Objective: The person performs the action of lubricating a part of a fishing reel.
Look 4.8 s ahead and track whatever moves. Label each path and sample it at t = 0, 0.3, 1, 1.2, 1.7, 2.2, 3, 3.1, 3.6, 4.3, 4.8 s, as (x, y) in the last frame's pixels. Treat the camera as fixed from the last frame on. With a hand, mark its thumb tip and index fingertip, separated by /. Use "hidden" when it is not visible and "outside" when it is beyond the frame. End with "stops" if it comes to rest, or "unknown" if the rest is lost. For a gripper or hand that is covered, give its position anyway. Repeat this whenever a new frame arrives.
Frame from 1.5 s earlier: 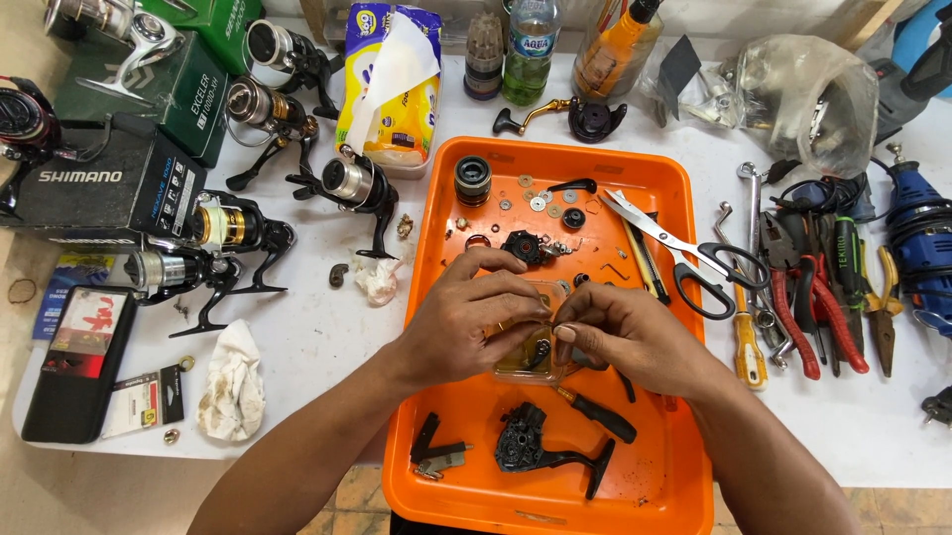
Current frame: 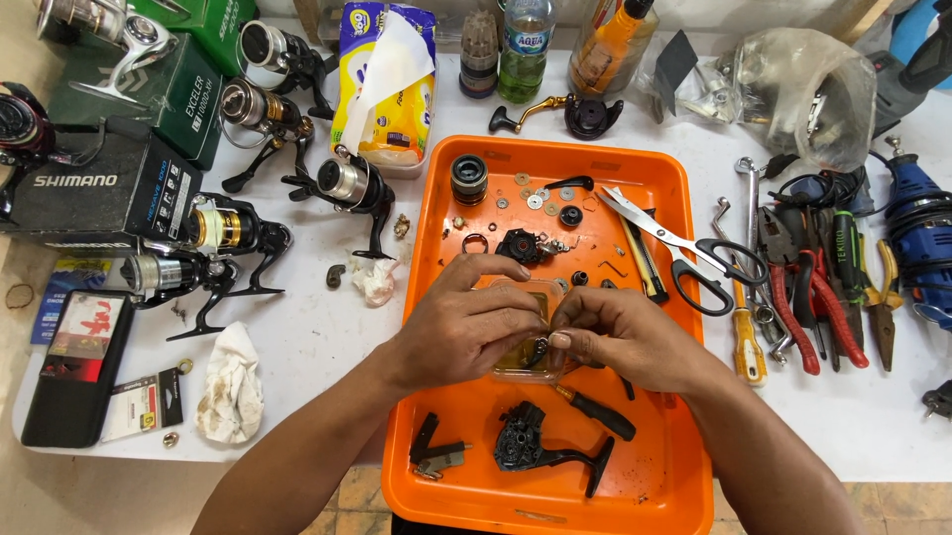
right hand: (545, 337)/(547, 346) (550, 336)/(551, 343) (555, 336)/(551, 335) (552, 336)/(551, 333) (557, 330)/(550, 316) (555, 329)/(549, 340) (550, 332)/(548, 343) (552, 331)/(547, 342) (571, 319)/(552, 297) (561, 319)/(551, 333) (558, 323)/(551, 329)

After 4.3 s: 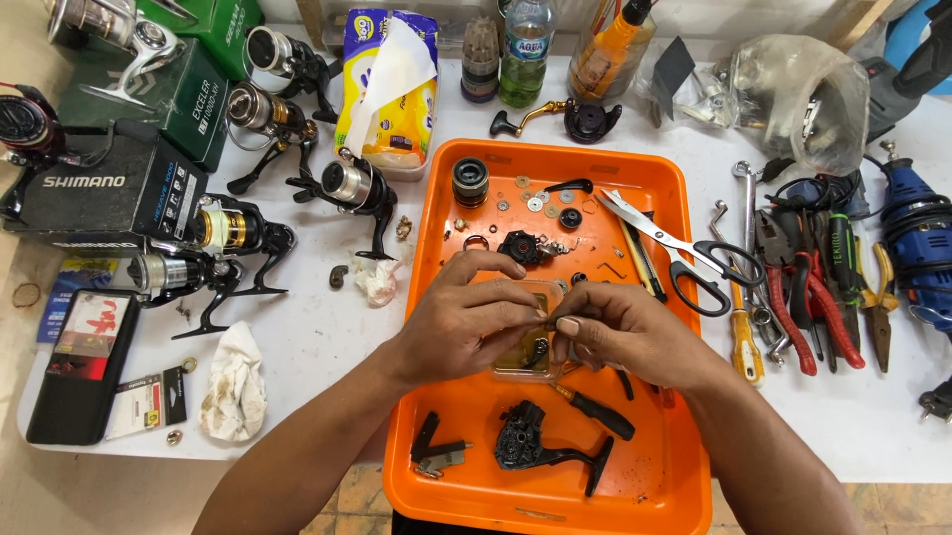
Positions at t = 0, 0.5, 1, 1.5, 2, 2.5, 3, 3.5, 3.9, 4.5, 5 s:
dark piece of sandpaper: (584, 357) (584, 357) (584, 357) (584, 357) (584, 357) (584, 357) (584, 357) (610, 335) (563, 326) (548, 302) (553, 311)
left hand: (535, 320)/(540, 325) (537, 324)/(543, 317) (539, 320)/(540, 325) (537, 318)/(538, 322) (530, 311)/(533, 315) (524, 309)/(520, 309) (529, 318)/(531, 312) (537, 323)/(536, 321) (542, 335)/(546, 333) (536, 314)/(538, 309) (541, 318)/(542, 318)
right hand: (561, 320)/(551, 334) (558, 324)/(551, 330) (558, 316)/(550, 333) (561, 324)/(549, 312) (575, 304)/(556, 314) (591, 301)/(582, 290) (600, 338)/(595, 322) (614, 339)/(608, 332) (597, 329)/(578, 325) (559, 311)/(553, 312) (557, 321)/(559, 335)

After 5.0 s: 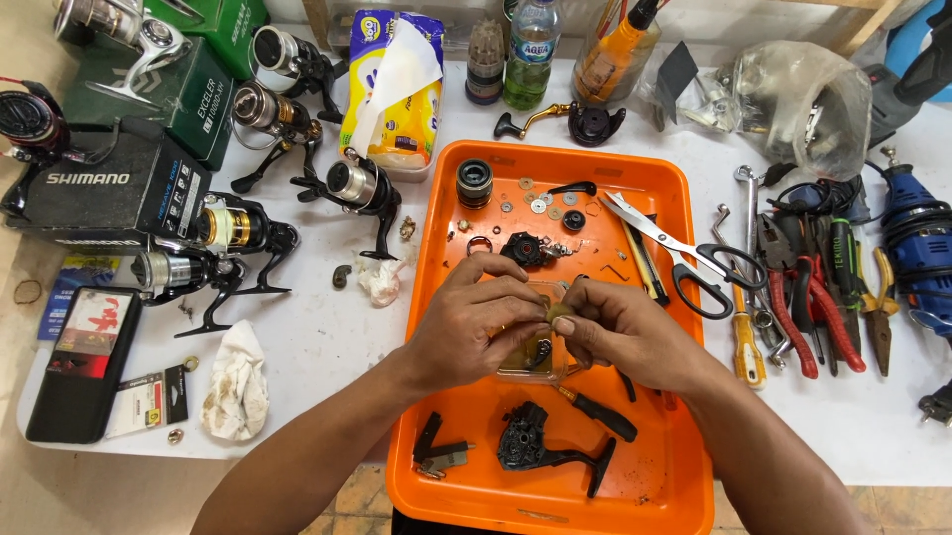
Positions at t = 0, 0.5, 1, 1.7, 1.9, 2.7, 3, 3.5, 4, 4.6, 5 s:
dark piece of sandpaper: (559, 312) (572, 310) (565, 317) (575, 309) hidden hidden hidden (576, 302) (568, 302) (561, 314) (568, 308)
left hand: (546, 319)/(546, 319) (544, 315)/(544, 314) (546, 318)/(549, 319) (544, 317)/(545, 318) (546, 318)/(548, 321) (544, 316)/(544, 315) (547, 322)/(546, 318) (537, 311)/(535, 308) (534, 306)/(532, 301) (542, 320)/(545, 319) (538, 311)/(540, 307)
right hand: (561, 322)/(563, 336) (574, 311)/(575, 332) (558, 313)/(561, 335) (581, 311)/(567, 321) (568, 321)/(555, 315) (562, 306)/(562, 328) (565, 312)/(559, 332) (581, 299)/(577, 319) (576, 302)/(563, 308) (560, 322)/(560, 342) (575, 315)/(553, 311)

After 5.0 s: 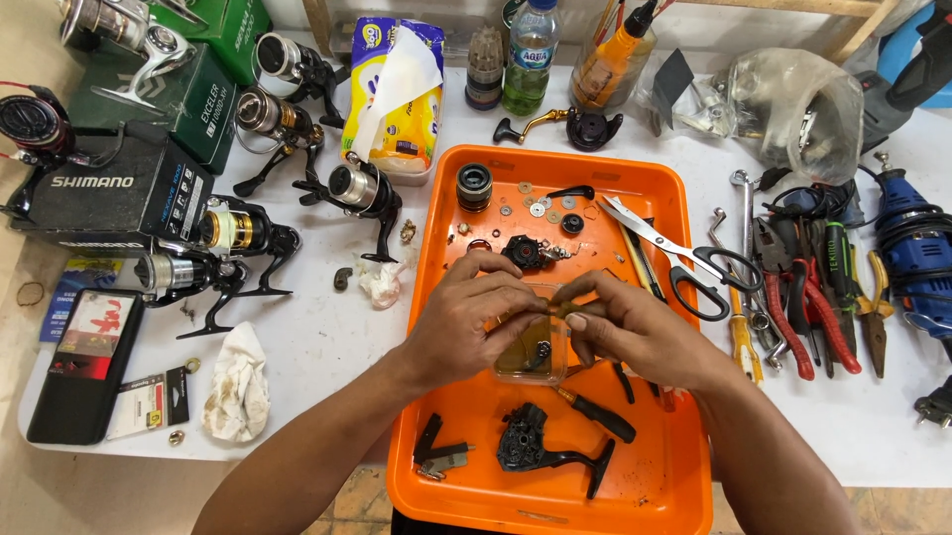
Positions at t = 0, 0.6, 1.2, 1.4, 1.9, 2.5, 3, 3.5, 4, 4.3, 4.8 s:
left hand: (538, 312)/(539, 308) (542, 316)/(546, 317) (545, 321)/(548, 320) (543, 317)/(547, 318) (543, 321)/(547, 320) (542, 320)/(549, 318) (544, 323)/(551, 321) (547, 324)/(551, 324) (542, 316)/(546, 317) (546, 325)/(547, 326) (540, 319)/(545, 318)
right hand: (575, 317)/(552, 313) (560, 303)/(568, 335) (560, 314)/(563, 343) (565, 309)/(559, 338) (563, 315)/(562, 331) (564, 317)/(555, 343) (557, 314)/(565, 348) (566, 321)/(563, 345) (574, 323)/(566, 310) (563, 321)/(559, 353) (595, 300)/(558, 303)

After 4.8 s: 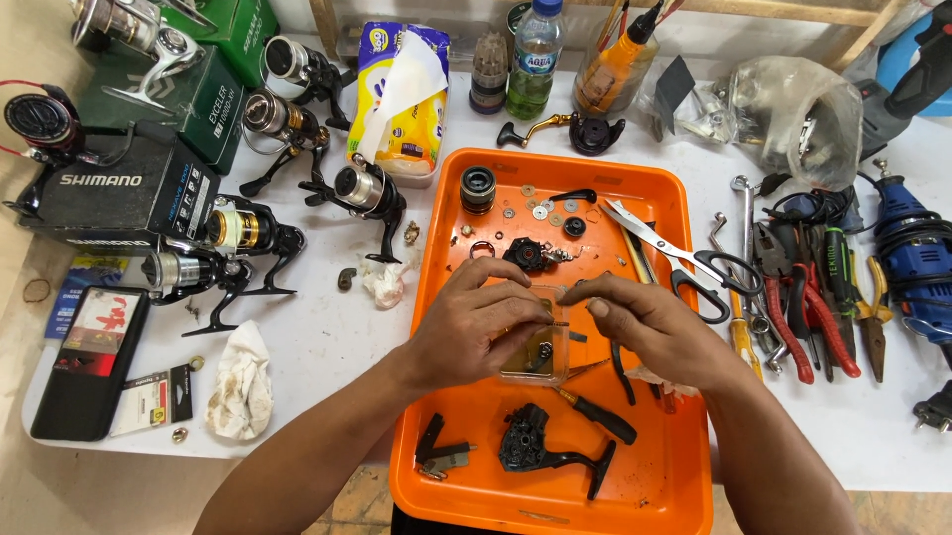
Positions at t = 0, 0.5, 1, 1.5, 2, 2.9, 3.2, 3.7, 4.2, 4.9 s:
dark piece of sandpaper: (574, 299) (571, 303) (568, 307) (564, 311) hidden hidden hidden hidden (575, 307) (565, 320)
right hand: (598, 302)/(561, 305) (569, 314)/(570, 340) (565, 327)/(565, 353) (583, 307)/(552, 308) (564, 325)/(559, 347) (564, 327)/(557, 322) (569, 321)/(563, 349) (567, 318)/(555, 316) (588, 302)/(568, 319) (564, 316)/(552, 330)

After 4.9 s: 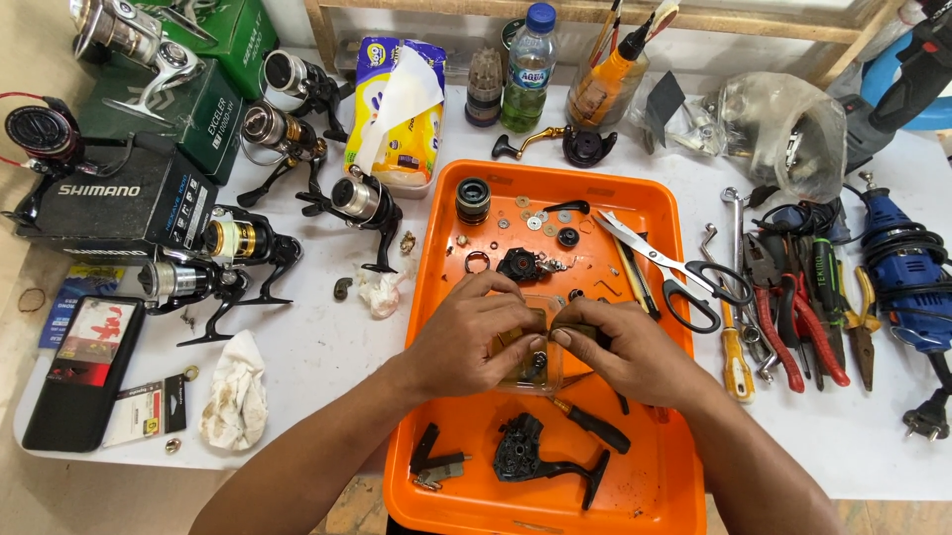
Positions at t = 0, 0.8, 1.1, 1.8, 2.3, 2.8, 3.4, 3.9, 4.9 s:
thin metal reel shaft: (546, 334) (545, 331) (548, 334) (548, 332) (548, 329) (546, 332) (543, 329) (557, 317) (548, 331)
left hand: (538, 340)/(541, 332) (536, 329)/(535, 334) (539, 334)/(539, 338) (541, 335)/(544, 337) (536, 330)/(544, 330) (536, 336)/(545, 332) (533, 338)/(543, 325) (531, 322)/(534, 312) (540, 332)/(542, 332)
right hand: (558, 322)/(547, 336) (559, 319)/(559, 328) (561, 324)/(563, 333) (558, 327)/(561, 331) (561, 323)/(561, 323) (562, 328)/(571, 327) (551, 327)/(561, 326) (568, 320)/(574, 319) (558, 323)/(559, 326)

